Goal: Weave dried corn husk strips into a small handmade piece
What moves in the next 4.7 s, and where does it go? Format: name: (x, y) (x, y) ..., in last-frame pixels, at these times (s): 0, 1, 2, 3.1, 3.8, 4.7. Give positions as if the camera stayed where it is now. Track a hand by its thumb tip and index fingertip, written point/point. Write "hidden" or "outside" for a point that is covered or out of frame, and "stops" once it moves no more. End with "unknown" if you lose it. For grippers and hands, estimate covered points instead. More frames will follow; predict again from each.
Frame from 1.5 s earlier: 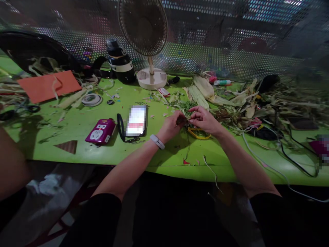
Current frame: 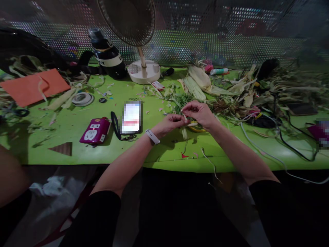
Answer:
small woven corn husk strip piece: (185, 122) (185, 118) (179, 106) (181, 111) (182, 112) (178, 107)
left hand: (191, 122)/(186, 127) (187, 117)/(185, 121) (180, 106)/(176, 114) (184, 111)/(183, 115) (188, 116)/(187, 117) (179, 107)/(177, 108)
right hand: (182, 113)/(182, 112) (184, 105)/(186, 105) (183, 107)/(191, 117) (187, 106)/(193, 115) (184, 110)/(183, 108) (177, 116)/(183, 121)

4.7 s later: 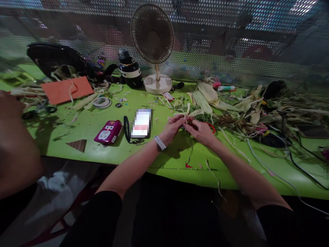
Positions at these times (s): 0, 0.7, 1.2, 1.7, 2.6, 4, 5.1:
small woven corn husk strip piece: (187, 117) (184, 116) (191, 119) (192, 122) (186, 118) (190, 108) (185, 118)
left hand: (188, 117)/(186, 118) (188, 116)/(185, 115) (192, 122)/(191, 122) (187, 115)/(189, 120) (187, 118)/(188, 117) (174, 103)/(178, 107) (189, 117)/(187, 119)
right hand: (185, 125)/(190, 130) (182, 133)/(185, 136) (192, 117)/(194, 119) (194, 113)/(194, 116) (190, 115)/(190, 114) (188, 110)/(189, 111) (198, 111)/(190, 110)

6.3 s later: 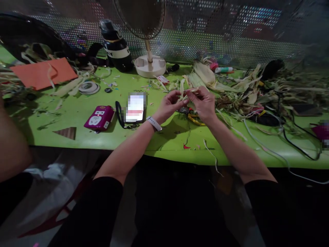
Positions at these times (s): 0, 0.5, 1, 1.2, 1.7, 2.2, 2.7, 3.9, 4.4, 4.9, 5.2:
small woven corn husk strip piece: (184, 95) (185, 97) (188, 106) (187, 106) (187, 104) (188, 104) (184, 98) (184, 93) (181, 95) (186, 105) (186, 108)
left hand: (189, 101)/(184, 98) (188, 102)/(182, 103) (189, 104)/(185, 104) (190, 107)/(188, 109) (189, 102)/(187, 107) (191, 103)/(184, 111) (186, 97)/(186, 101) (188, 98)/(186, 97) (184, 98)/(181, 99) (190, 106)/(188, 107) (192, 112)/(187, 116)
right hand: (187, 91)/(187, 93) (188, 91)/(188, 96) (187, 93)/(188, 96) (186, 94)/(187, 97) (192, 86)/(191, 94) (187, 94)/(191, 98) (198, 84)/(200, 84) (187, 91)/(190, 95) (187, 92)/(188, 97) (184, 96)/(183, 97) (184, 94)/(186, 99)

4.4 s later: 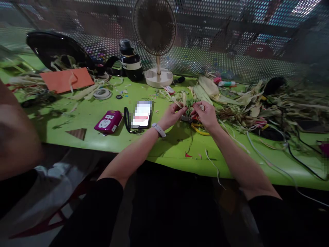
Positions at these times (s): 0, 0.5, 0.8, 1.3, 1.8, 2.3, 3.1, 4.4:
small woven corn husk strip piece: (186, 105) (190, 114) (190, 118) (190, 112) (192, 113) (186, 101) (187, 103) (189, 114)
left hand: (189, 108)/(185, 109) (194, 116)/(191, 116) (195, 122)/(191, 125) (191, 110)/(189, 114) (193, 113)/(189, 118) (187, 104)/(185, 104) (185, 100)/(184, 104) (193, 113)/(191, 114)
right hand: (191, 103)/(192, 107) (188, 106)/(188, 108) (189, 104)/(190, 109) (195, 99)/(197, 108) (197, 97)/(198, 107) (184, 109)/(187, 116) (190, 106)/(190, 106) (191, 106)/(189, 107)

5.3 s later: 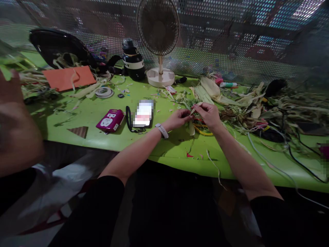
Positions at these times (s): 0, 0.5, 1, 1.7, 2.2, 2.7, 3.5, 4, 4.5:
small woven corn husk strip piece: (192, 117) (191, 117) (192, 122) (191, 112) (193, 115) (185, 106) (186, 105) (193, 115) (194, 112)
left hand: (197, 118)/(190, 120) (197, 117)/(192, 119) (198, 122)/(194, 124) (194, 111)/(189, 115) (196, 114)/(192, 118) (186, 103)/(185, 103) (189, 105)/(186, 106) (193, 111)/(190, 115) (193, 112)/(192, 112)
right hand: (193, 105)/(193, 110) (195, 104)/(195, 110) (193, 103)/(194, 110) (192, 103)/(196, 112) (195, 102)/(198, 112) (186, 112)/(189, 117) (186, 112)/(192, 117) (194, 103)/(197, 109) (195, 103)/(198, 110)

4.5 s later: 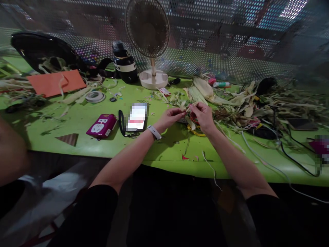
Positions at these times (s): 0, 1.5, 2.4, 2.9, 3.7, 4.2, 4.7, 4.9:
small woven corn husk strip piece: (188, 113) (186, 109) (185, 117) (185, 114) (182, 110) (181, 112) (186, 113) (185, 113)
left hand: (187, 114)/(186, 113) (181, 105)/(181, 106) (191, 121)/(183, 124) (184, 108)/(184, 112) (182, 108)/(181, 109) (183, 106)/(181, 111) (186, 113)/(181, 107) (184, 111)/(179, 109)
right hand: (188, 104)/(192, 111) (191, 101)/(192, 106) (184, 111)/(186, 112) (193, 101)/(195, 106) (180, 116)/(185, 122) (185, 110)/(188, 115) (187, 113)/(186, 109) (185, 114)/(186, 114)

